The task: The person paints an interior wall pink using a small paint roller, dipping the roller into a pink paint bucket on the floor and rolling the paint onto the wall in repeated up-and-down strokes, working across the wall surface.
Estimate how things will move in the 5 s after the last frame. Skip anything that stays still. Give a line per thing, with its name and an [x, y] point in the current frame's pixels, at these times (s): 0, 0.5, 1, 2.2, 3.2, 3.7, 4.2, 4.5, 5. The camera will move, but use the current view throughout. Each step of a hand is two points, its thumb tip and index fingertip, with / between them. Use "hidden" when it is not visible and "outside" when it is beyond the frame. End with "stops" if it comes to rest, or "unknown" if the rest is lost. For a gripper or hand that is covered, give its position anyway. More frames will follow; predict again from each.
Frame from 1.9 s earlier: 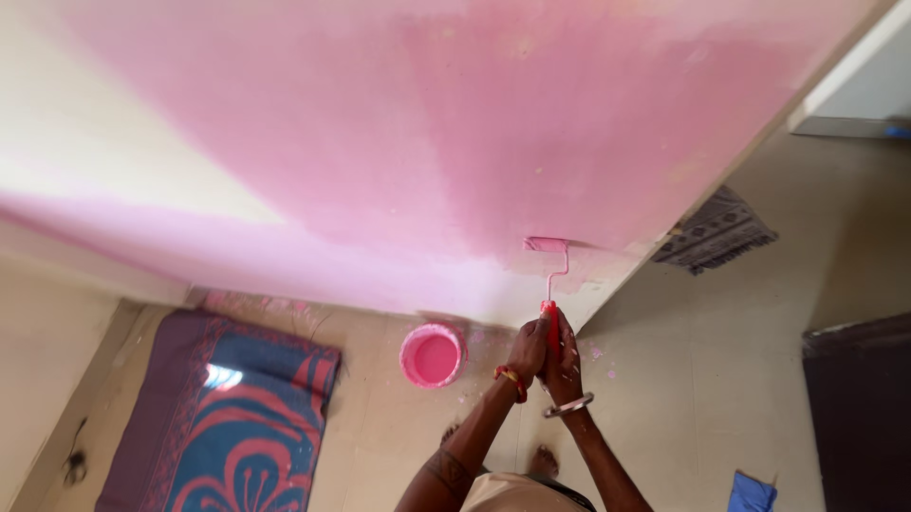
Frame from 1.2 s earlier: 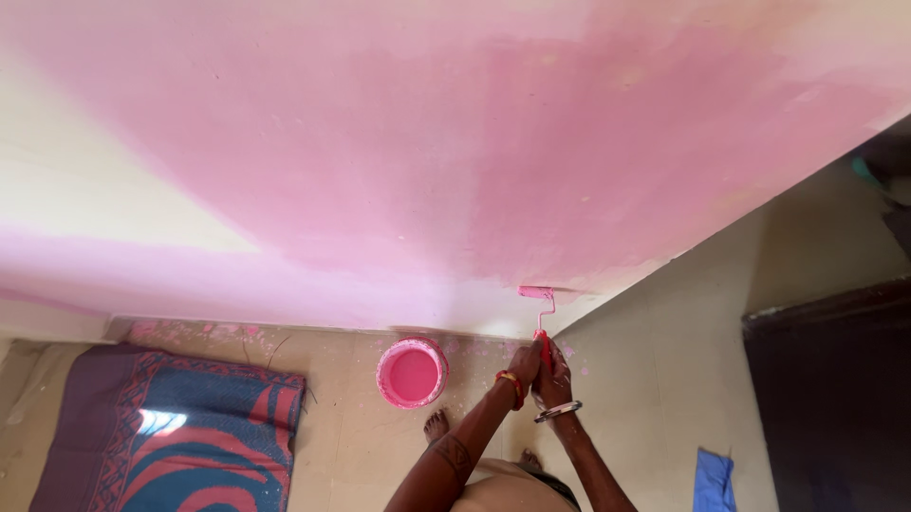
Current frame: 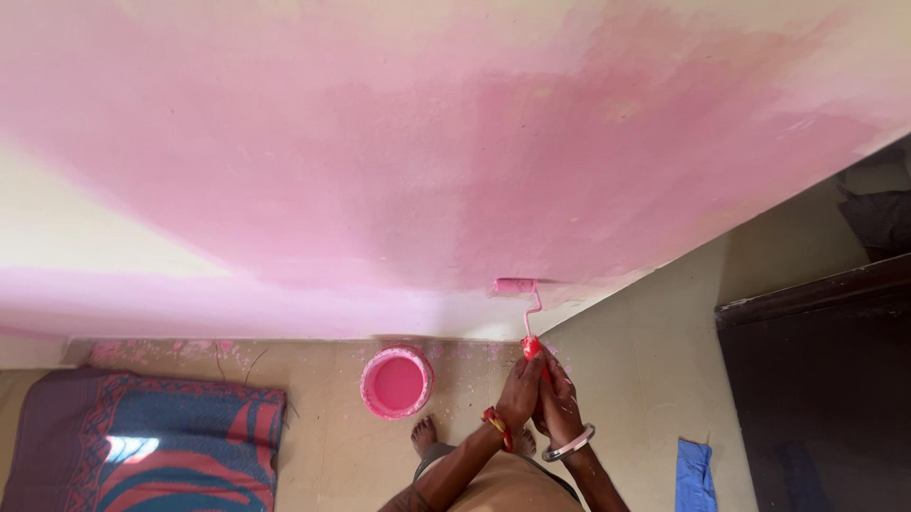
small paint roller with red handle: [528, 317] [516, 315] [510, 312] [495, 314] [477, 317] [468, 323] [465, 322] [462, 325] [481, 320]
left hand: [537, 353]/[548, 368] [521, 351]/[533, 366] [514, 350]/[528, 364] [500, 351]/[512, 364] [478, 352]/[489, 366] [475, 347]/[490, 362] [471, 340]/[484, 358] [470, 339]/[486, 356] [485, 350]/[497, 372]
right hand: [538, 367]/[532, 344] [521, 361]/[517, 339] [515, 360]/[513, 336] [504, 368]/[503, 343] [480, 368]/[482, 345] [474, 358]/[472, 340] [467, 353]/[462, 340] [466, 351]/[462, 340] [483, 362]/[485, 342]

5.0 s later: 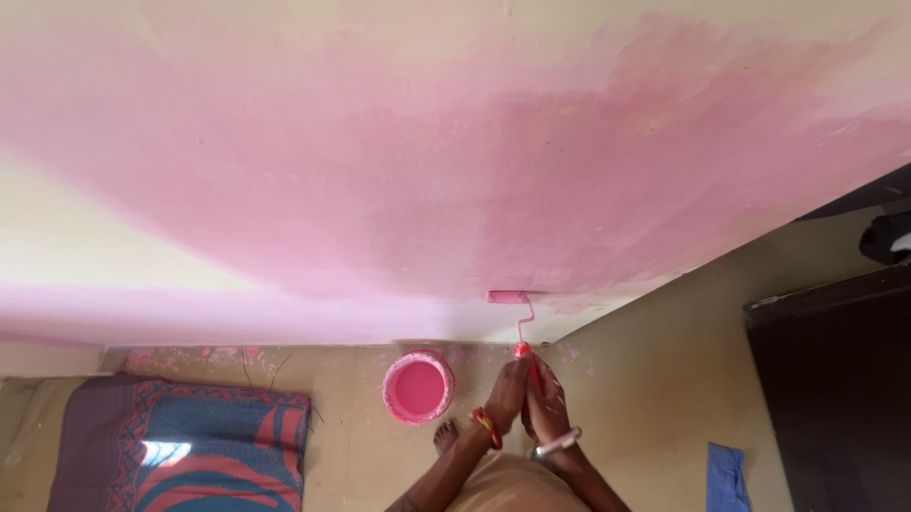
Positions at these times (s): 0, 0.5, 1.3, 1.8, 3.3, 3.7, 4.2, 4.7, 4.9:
small paint roller with red handle: [520, 326] [524, 330] [529, 337] [540, 337] [574, 338] [577, 343] [591, 346] [594, 347] [610, 342]
left hand: [526, 356]/[538, 378] [530, 354]/[540, 374] [539, 353]/[550, 375] [548, 350]/[560, 375] [586, 357]/[599, 375] [589, 358]/[601, 381] [601, 361]/[615, 384] [607, 359]/[623, 383] [618, 364]/[628, 389]
right hand: [524, 368]/[524, 348] [527, 368]/[528, 347] [529, 374]/[529, 350] [546, 364]/[542, 351] [582, 368]/[574, 351] [592, 366]/[580, 352] [601, 371]/[591, 359] [609, 375]/[597, 360] [613, 378]/[607, 357]

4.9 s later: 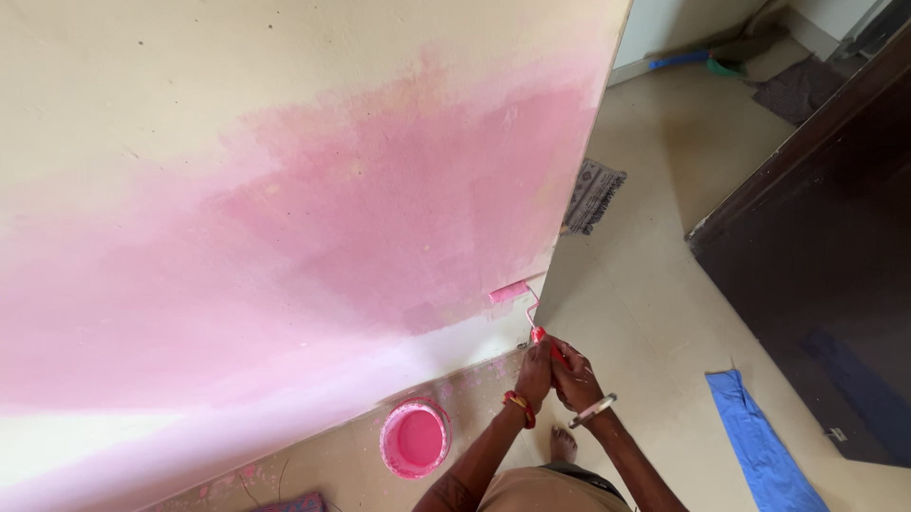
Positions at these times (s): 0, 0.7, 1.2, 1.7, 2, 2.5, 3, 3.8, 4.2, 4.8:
small paint roller with red handle: [530, 316] [534, 315] [527, 311] [517, 310] [507, 327] [498, 324] [488, 319] [472, 337] [464, 332] [453, 334]
left hand: [545, 332]/[564, 350] [549, 334]/[568, 351] [540, 343]/[554, 353] [536, 350]/[549, 361] [524, 353]/[540, 364] [515, 355]/[526, 363] [504, 360]/[514, 362] [484, 366]/[502, 371] [478, 370]/[495, 373] [464, 375]/[485, 373]
right hand: [541, 346]/[533, 330] [550, 350]/[541, 332] [545, 363]/[538, 340] [544, 369]/[538, 341] [528, 374]/[522, 351] [521, 373]/[512, 351] [511, 378]/[506, 352] [493, 385]/[489, 359] [487, 388]/[479, 359] [475, 397]/[474, 362]

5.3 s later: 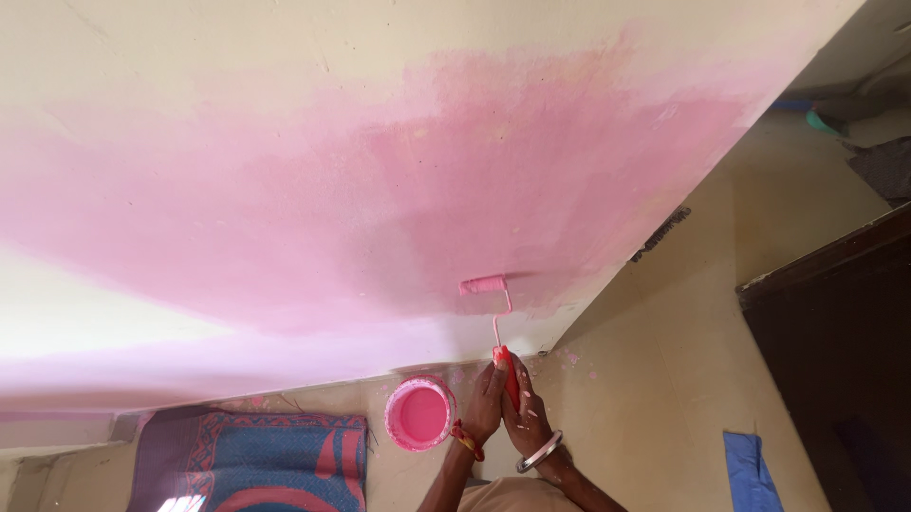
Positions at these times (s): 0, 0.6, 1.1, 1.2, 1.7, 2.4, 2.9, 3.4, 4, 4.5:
small paint roller with red handle: [495, 323] [500, 322] [498, 325] [497, 328] [494, 332] [499, 324] [486, 326] [478, 334] [469, 336] [507, 328]
left hand: [499, 367]/[511, 370] [504, 365]/[511, 368] [504, 366]/[510, 380] [503, 364]/[511, 380] [501, 360]/[509, 380] [502, 363]/[508, 379] [490, 364]/[500, 377] [480, 363]/[486, 368] [473, 363]/[485, 376] [509, 356]/[522, 377]
right hand: [505, 387]/[509, 355] [510, 386]/[511, 356] [511, 381]/[515, 355] [508, 382]/[512, 359] [505, 381]/[504, 364] [511, 383]/[513, 358] [501, 385]/[500, 359] [486, 389]/[484, 370] [475, 382]/[480, 354] [514, 386]/[515, 361]

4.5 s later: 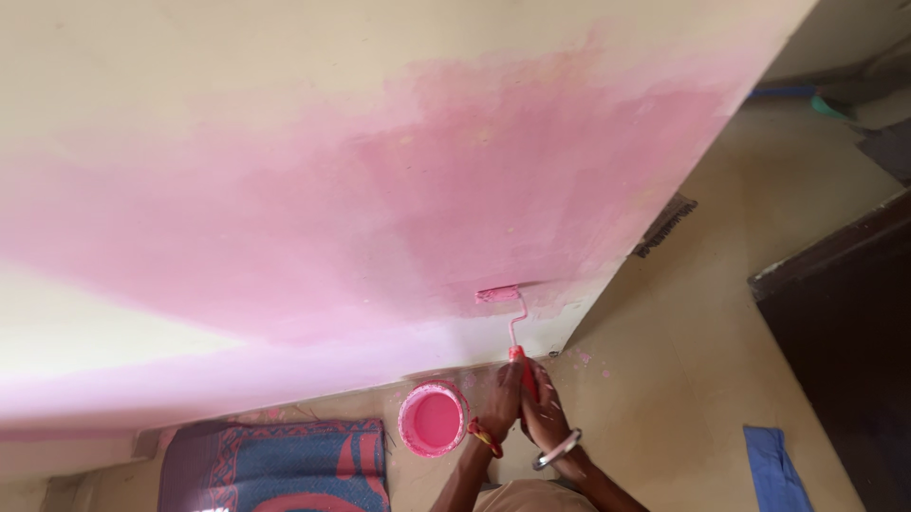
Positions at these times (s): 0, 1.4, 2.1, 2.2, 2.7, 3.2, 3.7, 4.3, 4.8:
small paint roller with red handle: [512, 327] [598, 315] [605, 320] [602, 321] [605, 322] [602, 321] [598, 320] [579, 326] [568, 327]
left hand: [516, 355]/[531, 376] [613, 337]/[626, 362] [625, 326]/[638, 350] [619, 322]/[634, 349] [618, 321]/[636, 344] [618, 320]/[634, 346] [607, 323]/[625, 349] [591, 319]/[610, 349] [581, 322]/[601, 351]
right hand: [521, 384]/[522, 359] [611, 360]/[604, 340] [625, 339]/[610, 333] [626, 335]/[613, 331] [622, 337]/[609, 333] [610, 336]/[599, 335] [605, 342]/[595, 337] [587, 342]/[577, 347] [572, 340]/[563, 345]

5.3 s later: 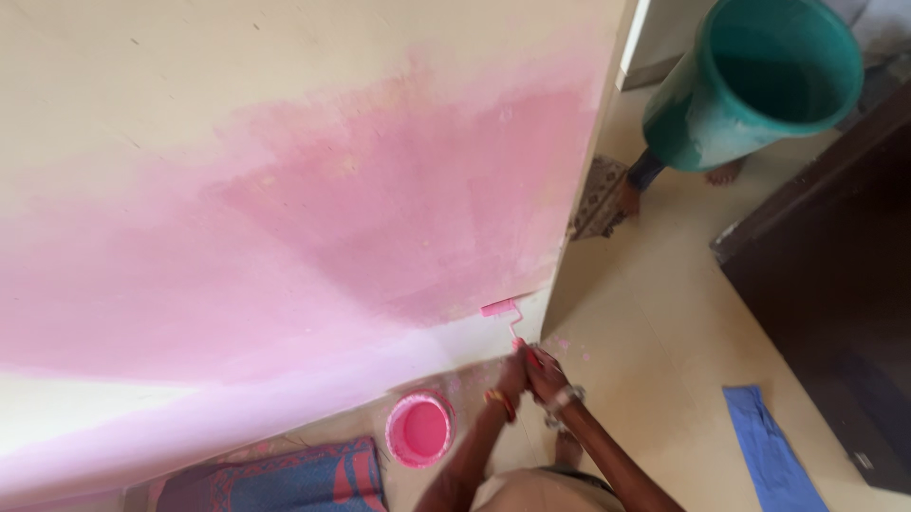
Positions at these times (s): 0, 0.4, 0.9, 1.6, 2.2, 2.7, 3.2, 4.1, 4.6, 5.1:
small paint roller with red handle: [512, 327] [500, 325] [487, 331] [450, 340] [435, 346] [422, 348] [417, 348] [404, 347] [401, 353] [401, 358]
left hand: [523, 328]/[544, 351] [512, 341]/[535, 362] [499, 344]/[522, 362] [462, 351]/[484, 370] [435, 358]/[457, 370] [416, 359]/[439, 378] [410, 355]/[433, 378] [397, 362]/[424, 377] stops
right hand: [521, 347]/[513, 345] [510, 358]/[505, 350] [498, 363]/[494, 350] [462, 374]/[457, 356] [444, 382]/[449, 366] [435, 384]/[435, 373] [436, 382]/[436, 371] [425, 385]/[424, 367] [422, 386]/[421, 375] [418, 386]/[417, 376]

